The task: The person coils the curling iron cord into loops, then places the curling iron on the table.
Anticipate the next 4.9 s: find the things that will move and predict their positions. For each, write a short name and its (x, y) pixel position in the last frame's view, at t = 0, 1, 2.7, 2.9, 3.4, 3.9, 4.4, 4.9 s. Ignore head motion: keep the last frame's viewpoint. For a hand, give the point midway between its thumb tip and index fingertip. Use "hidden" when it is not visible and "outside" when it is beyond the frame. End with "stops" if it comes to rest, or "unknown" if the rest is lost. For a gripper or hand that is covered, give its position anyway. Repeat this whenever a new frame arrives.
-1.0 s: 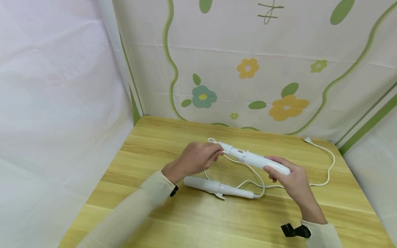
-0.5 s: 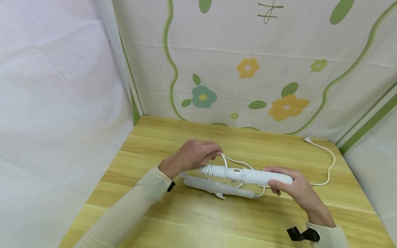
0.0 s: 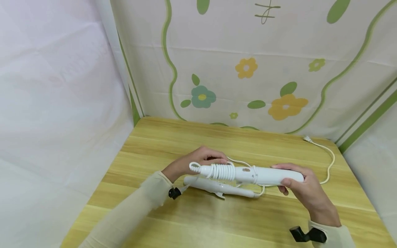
white curling iron with gray button: (247, 175) (252, 150) (242, 165) (243, 159) (241, 158) (243, 159) (234, 180) (236, 181)
left hand: (227, 167) (226, 165) (225, 170) (227, 169) (225, 172) (220, 170) (217, 170) (225, 172)
right hand: (278, 175) (271, 158) (269, 168) (265, 165) (261, 164) (261, 165) (257, 179) (264, 179)

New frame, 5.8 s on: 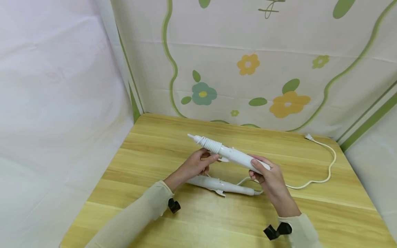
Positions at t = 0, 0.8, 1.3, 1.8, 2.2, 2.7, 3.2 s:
white curling iron with gray button: (231, 154) (211, 145) (202, 137) (205, 134) (206, 136) (208, 136) hidden
left hand: (218, 154) (201, 145) (194, 136) (199, 135) (200, 140) (199, 143) unknown
right hand: (251, 159) (228, 153) (217, 145) (221, 138) stops

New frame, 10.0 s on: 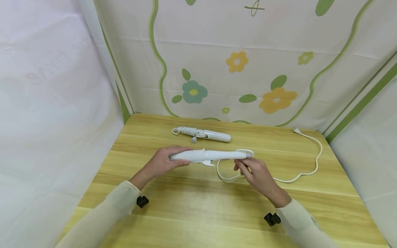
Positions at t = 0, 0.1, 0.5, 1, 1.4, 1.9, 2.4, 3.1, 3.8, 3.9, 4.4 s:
white curling iron with tapered handle: (207, 155) (208, 154) (209, 149) (207, 155) (208, 170) (210, 166) (211, 165) (207, 149) (209, 170) stops
left hand: (190, 157) (191, 157) (191, 153) (189, 157) (190, 168) (191, 166) (193, 164) (188, 153) (191, 169) stops

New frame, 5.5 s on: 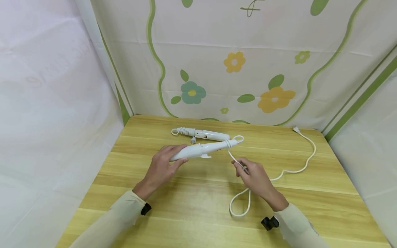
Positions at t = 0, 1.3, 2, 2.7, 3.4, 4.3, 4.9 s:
white curling iron with tapered handle: (204, 149) (203, 175) (206, 159) (196, 143) (204, 177) (204, 165) (204, 152)
left hand: (186, 154) (185, 173) (188, 162) (179, 151) (186, 175) (186, 168) (186, 158)
right hand: (234, 165) (228, 171) (226, 172) (231, 165) (228, 169) (225, 174) (231, 173)

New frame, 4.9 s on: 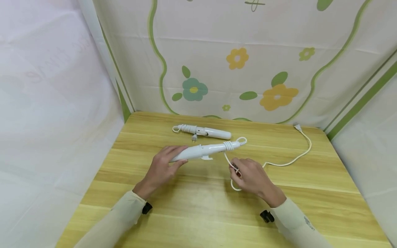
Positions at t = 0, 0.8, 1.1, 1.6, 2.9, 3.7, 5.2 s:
white curling iron with tapered handle: (205, 150) (207, 147) (208, 150) (209, 155) (206, 175) (204, 157) (206, 180)
left hand: (187, 156) (188, 154) (188, 156) (190, 159) (187, 173) (186, 161) (186, 177)
right hand: (233, 171) (232, 165) (238, 154) (232, 158) (229, 165) (224, 169) (225, 173)

